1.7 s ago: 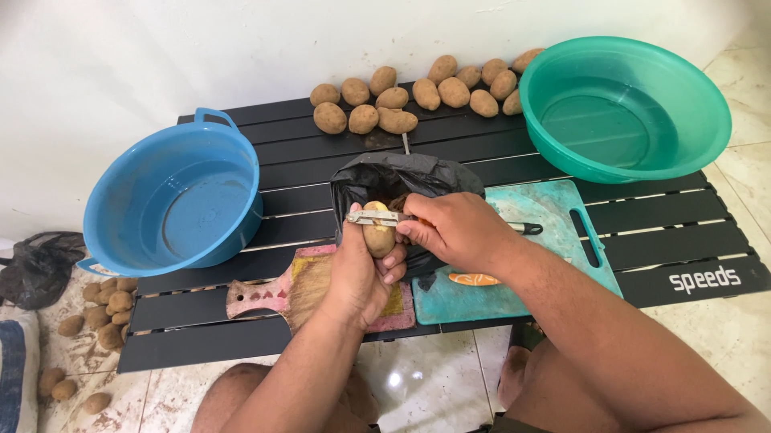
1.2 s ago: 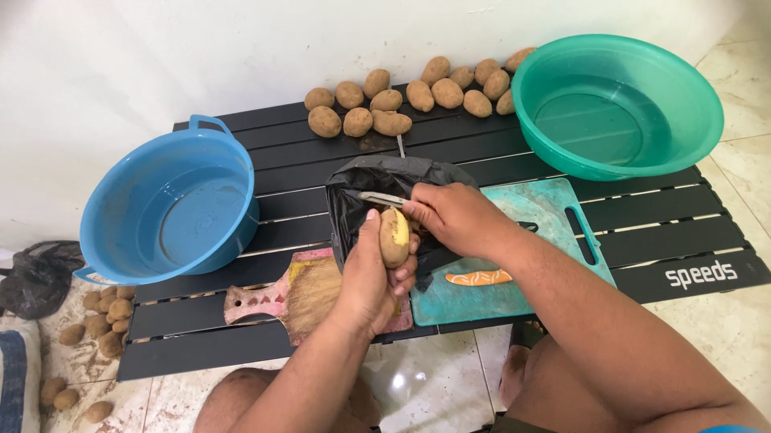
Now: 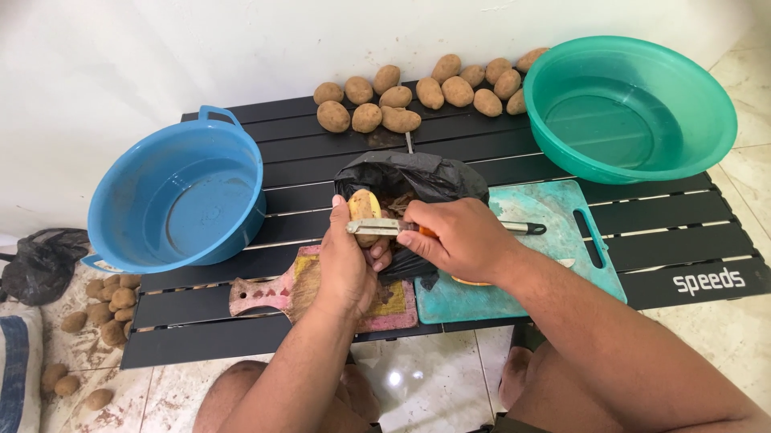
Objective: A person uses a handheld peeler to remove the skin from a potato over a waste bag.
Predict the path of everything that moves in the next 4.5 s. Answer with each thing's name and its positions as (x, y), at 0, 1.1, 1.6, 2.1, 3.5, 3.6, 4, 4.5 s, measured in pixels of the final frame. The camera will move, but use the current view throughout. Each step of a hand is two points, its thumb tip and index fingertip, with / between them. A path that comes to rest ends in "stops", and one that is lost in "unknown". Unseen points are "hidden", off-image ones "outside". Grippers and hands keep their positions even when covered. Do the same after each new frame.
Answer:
partly peeled potato: (365, 215) (387, 229) (380, 221) (374, 219) (374, 219) (375, 218) (391, 229) (376, 221)
metal peeler with orange handle: (388, 227) (396, 205) (408, 179) (411, 184) (390, 225) (390, 224) (396, 202) (402, 197)
left hand: (338, 196)/(383, 208) (364, 204)/(394, 222) (356, 194)/(387, 209) (351, 199)/(386, 205) (353, 198)/(382, 208) (353, 199)/(380, 208) (369, 205)/(396, 208) (353, 202)/(377, 204)
right hand: (402, 229)/(412, 234) (408, 208)/(423, 228) (421, 193)/(437, 200) (425, 198)/(432, 191) (407, 224)/(413, 229) (407, 221)/(415, 227) (409, 208)/(423, 219) (416, 204)/(426, 217)

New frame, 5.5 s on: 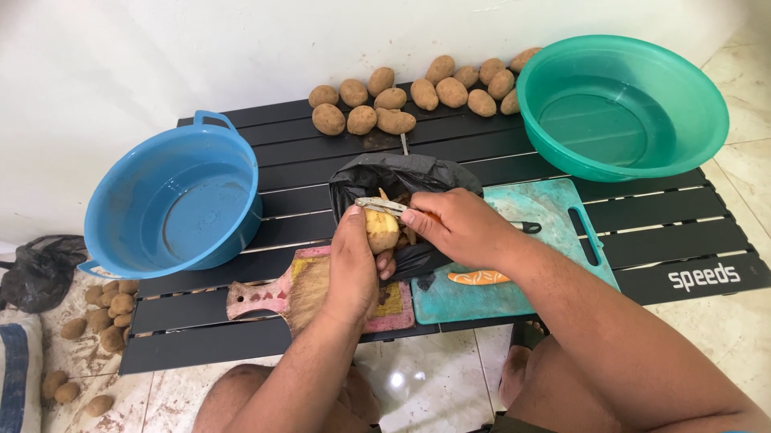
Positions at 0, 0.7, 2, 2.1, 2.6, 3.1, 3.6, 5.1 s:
partly peeled potato: (381, 230) (387, 226) (381, 216) (378, 215) (369, 219) (373, 223) (379, 229) (372, 222)
metal peeler with orange handle: (393, 209) (397, 198) (408, 177) (415, 166) (393, 196) (387, 211) (394, 208) (403, 186)
left hand: (358, 212)/(377, 206) (367, 209)/(388, 213) (399, 220)/(382, 197) (397, 219)/(380, 195) (336, 203)/(374, 198) (337, 205)/(375, 197) (346, 204)/(384, 204) (346, 206)/(379, 217)
right hand: (405, 210)/(423, 232) (411, 193)/(428, 227) (413, 197)/(411, 167) (423, 183)/(418, 169) (408, 209)/(401, 200) (400, 216)/(407, 213) (405, 212)/(415, 217) (415, 197)/(429, 212)

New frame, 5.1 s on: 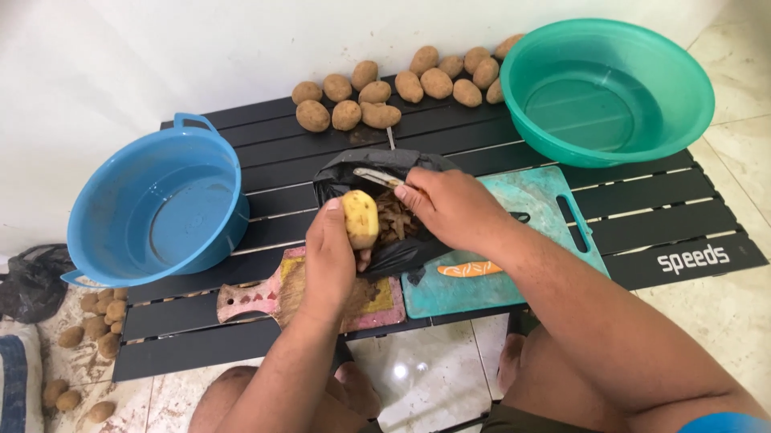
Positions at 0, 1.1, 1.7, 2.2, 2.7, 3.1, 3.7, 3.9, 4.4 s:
partly peeled potato: (359, 219) (371, 224) (362, 213) (371, 215) (371, 217) (377, 219) (375, 217) (375, 219) (364, 218)
metal peeler with orange handle: (389, 182) (382, 202) (394, 186) (388, 186) (390, 177) (382, 188) (384, 186) (385, 181) (390, 172)
left hand: (331, 204)/(366, 214) (401, 235)/(380, 218) (370, 213)/(367, 201) (384, 215)/(374, 191) (384, 217)/(376, 194) (389, 218)/(382, 189) (390, 217)/(383, 190) (385, 216)/(380, 194) (394, 221)/(377, 196)
right hand: (401, 192)/(417, 207) (396, 201)/(405, 222) (406, 195)/(417, 198) (404, 202)/(403, 190) (406, 194)/(404, 180) (399, 204)/(397, 193) (399, 201)/(397, 188) (402, 199)/(399, 186) (417, 181)/(404, 177)

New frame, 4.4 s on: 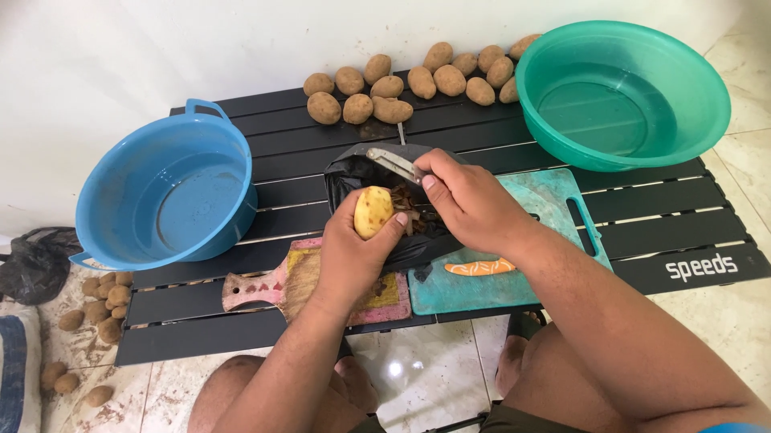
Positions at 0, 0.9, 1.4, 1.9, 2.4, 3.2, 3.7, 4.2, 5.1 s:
metal peeler with orange handle: (402, 167) (391, 198) (397, 190) (393, 196) (395, 196) (403, 174) (405, 173) (398, 169) (403, 161)
left hand: (404, 216)/(387, 191) (401, 219)/(380, 196) (400, 217)/(373, 194) (397, 218)/(372, 200) (401, 217)/(369, 193) (411, 223)/(373, 196) (389, 201)/(365, 188) (400, 207)/(373, 186) (373, 197)/(379, 190)
right hand: (429, 177)/(415, 172) (407, 204)/(421, 212) (415, 193)/(426, 210) (407, 202)/(423, 209) (411, 199)/(423, 211) (413, 185)/(430, 197) (418, 191)/(423, 186) (409, 195)/(399, 197) (425, 178)/(412, 174)

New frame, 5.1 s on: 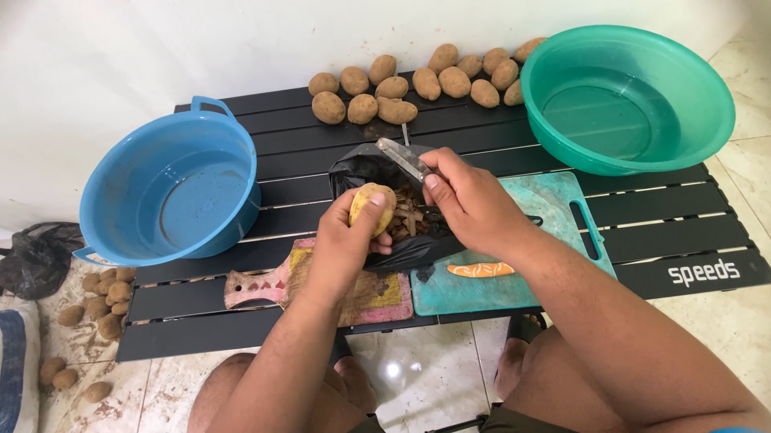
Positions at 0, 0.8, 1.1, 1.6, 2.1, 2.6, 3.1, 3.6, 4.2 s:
partly peeled potato: (372, 209) (367, 211) (370, 211) (396, 223) (369, 210) (385, 216) (367, 211) (386, 219) (387, 219)
metal peeler with orange handle: (408, 161) (386, 204) (388, 200) (403, 182) (394, 203) (398, 189) (394, 204) (402, 190) (402, 189)
left hand: (378, 196)/(383, 190) (342, 181)/(380, 210) (346, 181)/(378, 207) (374, 192)/(404, 217) (346, 184)/(373, 209) (361, 195)/(389, 217) (341, 189)/(369, 189) (360, 197)/(390, 203) (363, 198)/(393, 202)
right hand: (431, 178)/(417, 175) (397, 209)/(406, 210) (400, 207)/(411, 213) (414, 186)/(421, 205) (407, 208)/(420, 213) (409, 199)/(424, 209) (408, 209)/(420, 216) (415, 197)/(427, 210) (414, 195)/(427, 207)

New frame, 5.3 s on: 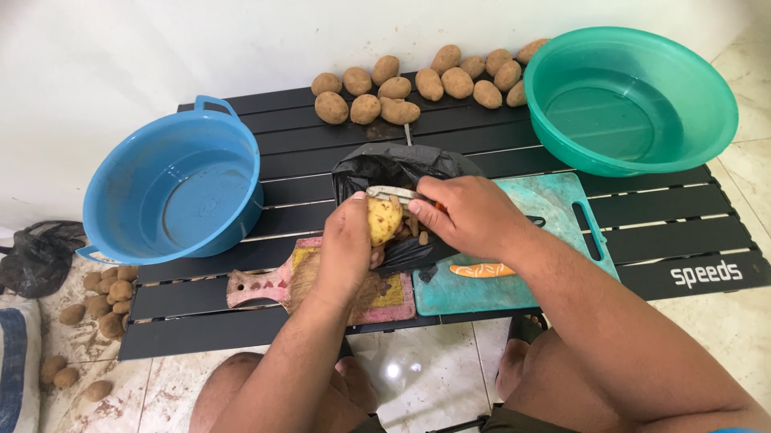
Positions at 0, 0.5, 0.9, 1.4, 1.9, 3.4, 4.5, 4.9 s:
partly peeled potato: (383, 219) (376, 214) (379, 216) (399, 223) (371, 213) (390, 219) (390, 214) (378, 212)
metal peeler with orange handle: (402, 196) (399, 206) (399, 201) (409, 186) (397, 202) (403, 191) (413, 183) (401, 203)
left hand: (362, 192)/(384, 205) (352, 190)/(375, 195) (356, 193)/(380, 194) (374, 199)/(400, 211) (348, 197)/(372, 196) (373, 199)/(400, 202) (375, 198)/(395, 194) (356, 198)/(383, 189)
right hand: (413, 203)/(428, 209) (414, 208)/(424, 217) (414, 202)/(423, 217) (417, 191)/(431, 210) (408, 206)/(425, 218) (412, 194)/(429, 215) (425, 189)/(438, 210) (415, 206)/(428, 221)

